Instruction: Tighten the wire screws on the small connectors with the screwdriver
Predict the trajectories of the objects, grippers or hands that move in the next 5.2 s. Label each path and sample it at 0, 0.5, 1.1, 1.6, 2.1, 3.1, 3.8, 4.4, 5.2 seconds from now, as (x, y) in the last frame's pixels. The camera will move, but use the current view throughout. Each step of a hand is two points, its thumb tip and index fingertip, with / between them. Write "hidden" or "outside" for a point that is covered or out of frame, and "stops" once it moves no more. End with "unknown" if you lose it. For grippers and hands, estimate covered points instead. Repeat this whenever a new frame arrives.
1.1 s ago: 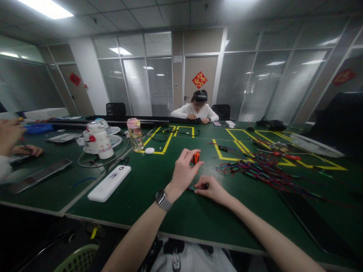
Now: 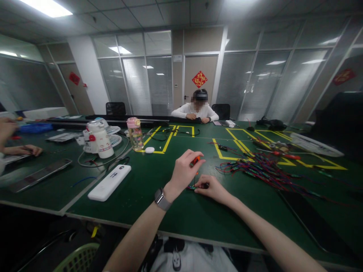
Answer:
left hand: (204, 161)/(204, 157) (201, 160)/(205, 153) (205, 164)/(205, 157) (204, 164)/(207, 154) (202, 160)/(209, 152) (204, 162)/(206, 153) (204, 162)/(209, 155) (197, 156)/(205, 150) (198, 157)/(200, 152)

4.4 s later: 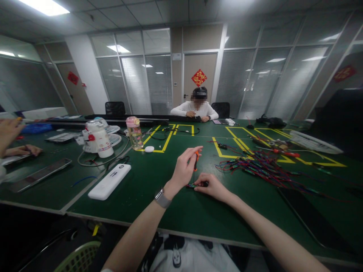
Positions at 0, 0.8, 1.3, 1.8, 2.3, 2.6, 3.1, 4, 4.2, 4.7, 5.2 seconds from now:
left hand: (196, 154)/(204, 148) (197, 155)/(200, 151) (198, 155)/(201, 150) (198, 155)/(202, 151) (202, 159)/(205, 154) (198, 156)/(205, 149) (199, 156)/(205, 150) (195, 152)/(200, 148) (195, 153)/(197, 150) stops

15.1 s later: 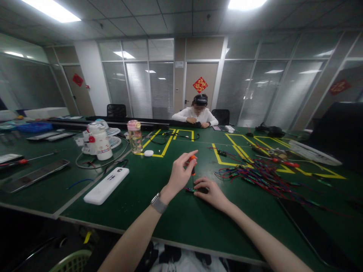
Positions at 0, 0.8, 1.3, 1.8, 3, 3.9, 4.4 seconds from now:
left hand: (195, 159)/(199, 152) (197, 161)/(199, 153) (195, 159)/(194, 155) (196, 160)/(197, 155) (197, 161)/(197, 154) (200, 165)/(201, 157) (197, 162)/(197, 156)

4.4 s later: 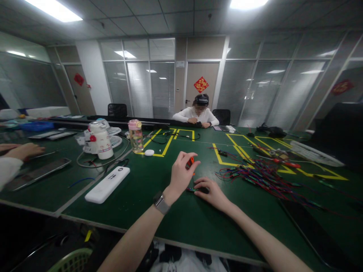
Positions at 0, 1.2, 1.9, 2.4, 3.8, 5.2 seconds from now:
orange and black screwdriver: (193, 172) (192, 174) (190, 170) (193, 171) (191, 170) (185, 168)
left hand: (198, 162)/(198, 156) (197, 161)/(196, 158) (191, 159)/(191, 149) (194, 160)/(195, 151) (194, 159)/(194, 150) (185, 156)/(184, 149)

